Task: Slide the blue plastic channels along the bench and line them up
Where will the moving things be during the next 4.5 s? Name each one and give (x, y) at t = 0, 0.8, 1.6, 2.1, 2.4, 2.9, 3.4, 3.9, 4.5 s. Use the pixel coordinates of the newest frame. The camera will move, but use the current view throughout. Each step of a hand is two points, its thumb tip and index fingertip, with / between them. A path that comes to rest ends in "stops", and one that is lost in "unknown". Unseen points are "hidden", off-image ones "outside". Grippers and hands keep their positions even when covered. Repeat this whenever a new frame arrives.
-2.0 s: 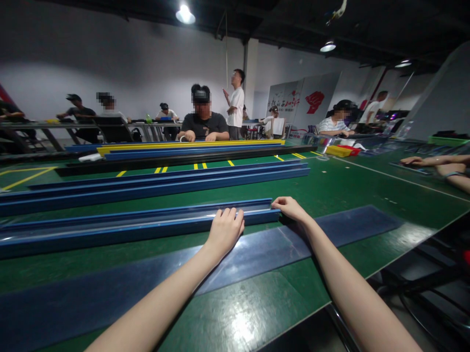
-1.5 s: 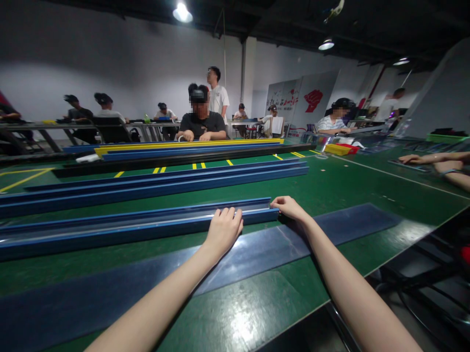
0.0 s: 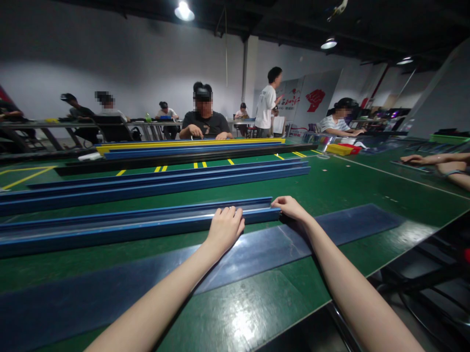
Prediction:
left hand: (242, 219)/(240, 215) (239, 219)/(239, 215) (237, 220)/(238, 219) (238, 220)/(236, 221) (238, 220)/(233, 220) (238, 219)/(232, 217) stops

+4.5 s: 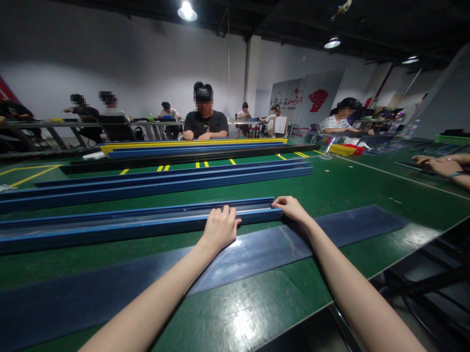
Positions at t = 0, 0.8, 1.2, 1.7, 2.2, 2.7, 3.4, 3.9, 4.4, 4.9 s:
long blue plastic channel: (140, 221) (139, 221) (138, 220) (126, 224) (128, 224) (135, 222) (143, 222) stops
left hand: (238, 220)/(232, 216) (238, 219)/(232, 214) (239, 218)/(232, 216) (240, 219)/(233, 215) (225, 220)/(224, 214) (222, 222)/(219, 216) (228, 220)/(222, 217) stops
right hand: (274, 205)/(273, 208) (277, 201)/(275, 205) (280, 194)/(277, 198) (251, 211)/(252, 214) (248, 215)/(249, 217) (264, 212)/(264, 215) (270, 211)/(271, 215) (269, 212)/(269, 214) (248, 216)/(251, 214) (246, 215)/(246, 216)

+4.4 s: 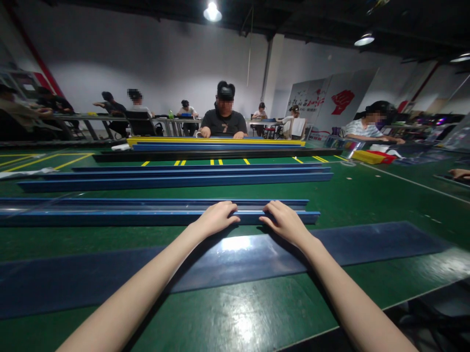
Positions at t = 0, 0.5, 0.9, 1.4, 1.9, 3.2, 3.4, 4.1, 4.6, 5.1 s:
right hand: (261, 218)/(264, 216) (259, 216)/(259, 218) (263, 216)/(262, 217) (277, 217)/(276, 216) (274, 218)/(272, 215) stops

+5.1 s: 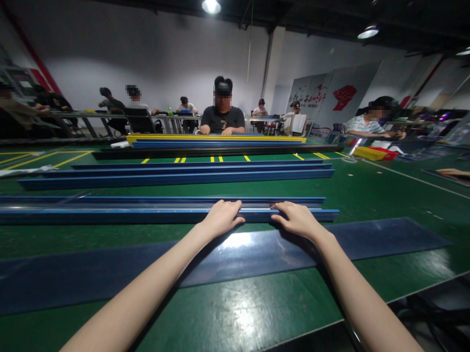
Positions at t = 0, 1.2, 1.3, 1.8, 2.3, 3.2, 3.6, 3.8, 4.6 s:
left hand: (244, 220)/(239, 211) (244, 220)/(239, 215) (244, 220)/(240, 215) (244, 219)/(238, 217) (244, 220)/(239, 215) (230, 221)/(223, 214) stops
right hand: (274, 216)/(272, 210) (274, 216)/(272, 210) (274, 216)/(272, 210) (273, 216)/(271, 210) (270, 217)/(271, 210) (247, 217)/(247, 219) (250, 217)/(250, 220) (265, 217)/(264, 220) (262, 216)/(265, 213)

